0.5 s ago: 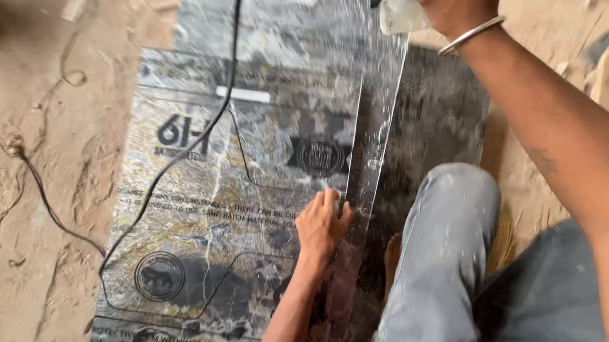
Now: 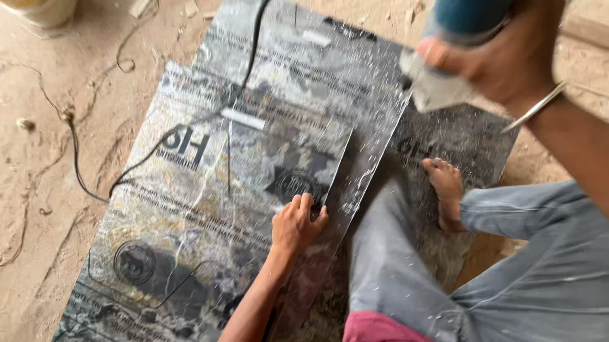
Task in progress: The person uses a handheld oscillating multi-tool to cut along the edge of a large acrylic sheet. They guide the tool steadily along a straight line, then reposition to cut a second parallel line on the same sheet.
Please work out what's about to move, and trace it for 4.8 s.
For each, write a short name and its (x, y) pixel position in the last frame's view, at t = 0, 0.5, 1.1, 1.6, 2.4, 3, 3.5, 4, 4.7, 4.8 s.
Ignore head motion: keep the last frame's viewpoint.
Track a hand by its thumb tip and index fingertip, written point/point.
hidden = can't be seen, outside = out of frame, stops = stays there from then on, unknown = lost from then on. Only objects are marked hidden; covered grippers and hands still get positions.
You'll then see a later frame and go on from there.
blue corded trimmer tool: (462, 28) (458, 20) (463, 21) (412, 73) (399, 82) (379, 89) (379, 88) (375, 95) stops
marble-patterned acrylic sheet with printed film: (181, 256) (215, 222) (202, 253) (204, 273) (190, 294) stops
left hand: (324, 208)/(310, 207) (353, 113)/(343, 111) (357, 122)/(351, 122) (306, 111)/(302, 103) (311, 113)/(290, 100) (304, 114)/(288, 104) (302, 112)/(291, 104) (388, 147)/(336, 124) (370, 144)/(329, 125) (370, 143)/(329, 124)
right hand: (428, 59)/(463, 9) (423, 75)/(445, 41) (424, 69)/(446, 22) (391, 110)/(396, 81) (384, 117)/(378, 80) (366, 118)/(353, 82) (374, 125)/(350, 79) (379, 131)/(358, 94) (371, 133)/(350, 95) (370, 133)/(350, 97)

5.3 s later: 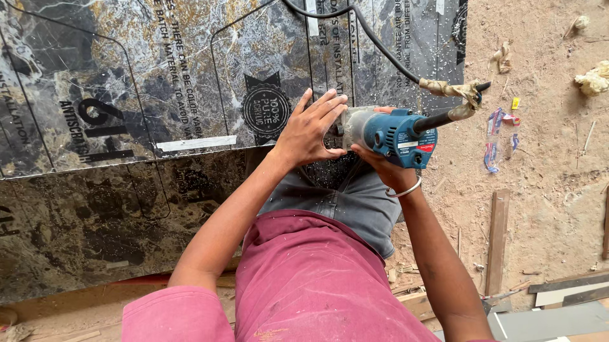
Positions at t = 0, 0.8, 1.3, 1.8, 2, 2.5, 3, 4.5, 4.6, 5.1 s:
blue corded trimmer tool: (390, 136) (392, 138) (391, 140) (392, 134) (391, 130) (391, 127) (393, 121) (390, 100) (390, 100) (389, 91)
left hand: (346, 155)/(343, 104) (346, 158)/(343, 110) (346, 160)/(344, 110) (346, 153)/(343, 103) (345, 153)/(343, 99) (344, 149)/(343, 97) (345, 145)/(341, 93) (342, 128)/(339, 73) (344, 128)/(339, 68) (343, 122)/(334, 62)
right hand: (353, 148)/(377, 112) (355, 153)/(383, 117) (354, 155)/(381, 120) (353, 148)/(380, 112) (353, 144)/(380, 110) (353, 140)/(379, 106) (352, 135)/(376, 101) (352, 119)/(382, 81) (352, 117)/(382, 79) (352, 112)/(381, 72)

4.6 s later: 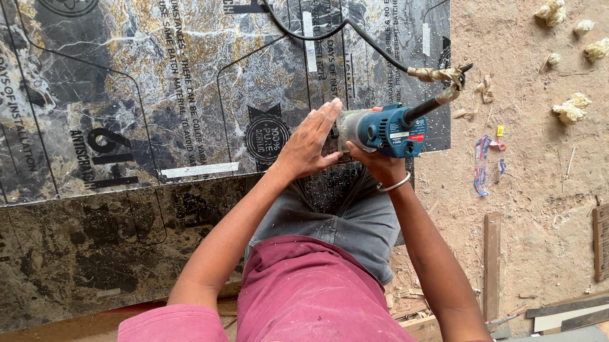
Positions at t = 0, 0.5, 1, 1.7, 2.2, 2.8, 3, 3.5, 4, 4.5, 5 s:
blue corded trimmer tool: (384, 131) (383, 123) (384, 116) (384, 109) (385, 104) (385, 95) (384, 94) (387, 94) (388, 89) (389, 78) (390, 52)
left hand: (341, 156)/(337, 102) (340, 150)/(333, 97) (339, 145)/(330, 97) (339, 140)/(326, 95) (338, 139)/(325, 96) (339, 162)/(351, 151) (342, 160)/(352, 152) (356, 159)/(353, 152) (362, 170)/(359, 163) (362, 169)/(354, 159) (360, 171)/(350, 159)
right hand: (349, 146)/(376, 112) (349, 141)/(376, 106) (348, 135)/(373, 101) (348, 127)/(372, 92) (347, 122)/(371, 87) (348, 114)/(372, 80) (347, 112)/(374, 76) (347, 103)/(368, 70) (348, 98)/(367, 68) (347, 90)/(367, 61) (344, 71)/(369, 35)

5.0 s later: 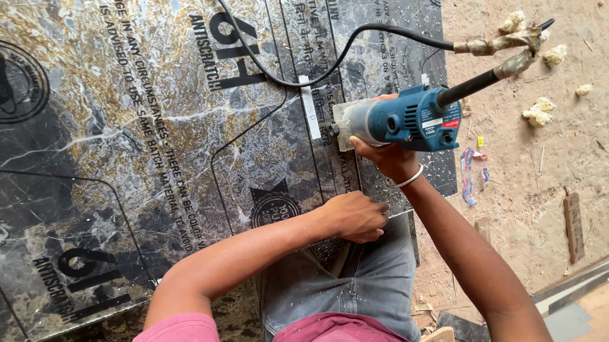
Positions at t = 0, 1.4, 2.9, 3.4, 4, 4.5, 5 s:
blue corded trimmer tool: (403, 120) (396, 54) outside outside outside outside outside
right hand: (352, 139)/(379, 103) (342, 87)/(362, 59) outside outside outside outside outside

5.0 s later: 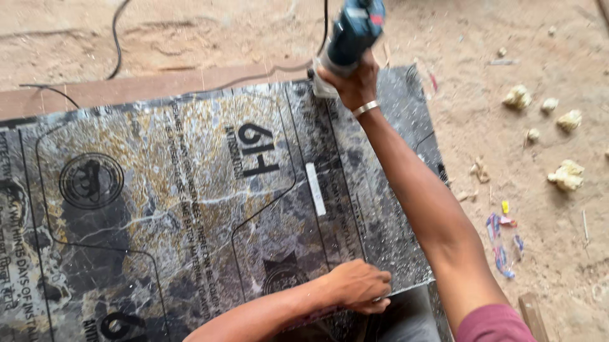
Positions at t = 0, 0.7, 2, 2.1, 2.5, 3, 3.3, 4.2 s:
blue corded trimmer tool: (348, 43) (582, 280) (470, 320) (454, 321) outside outside outside outside
left hand: (387, 305)/(375, 294) (328, 122)/(320, 123) outside/(512, 294) outside/(537, 333) outside outside outside outside
right hand: (318, 69)/(339, 46) (513, 278)/(548, 254) outside/(445, 321) outside/(434, 334) outside outside outside outside

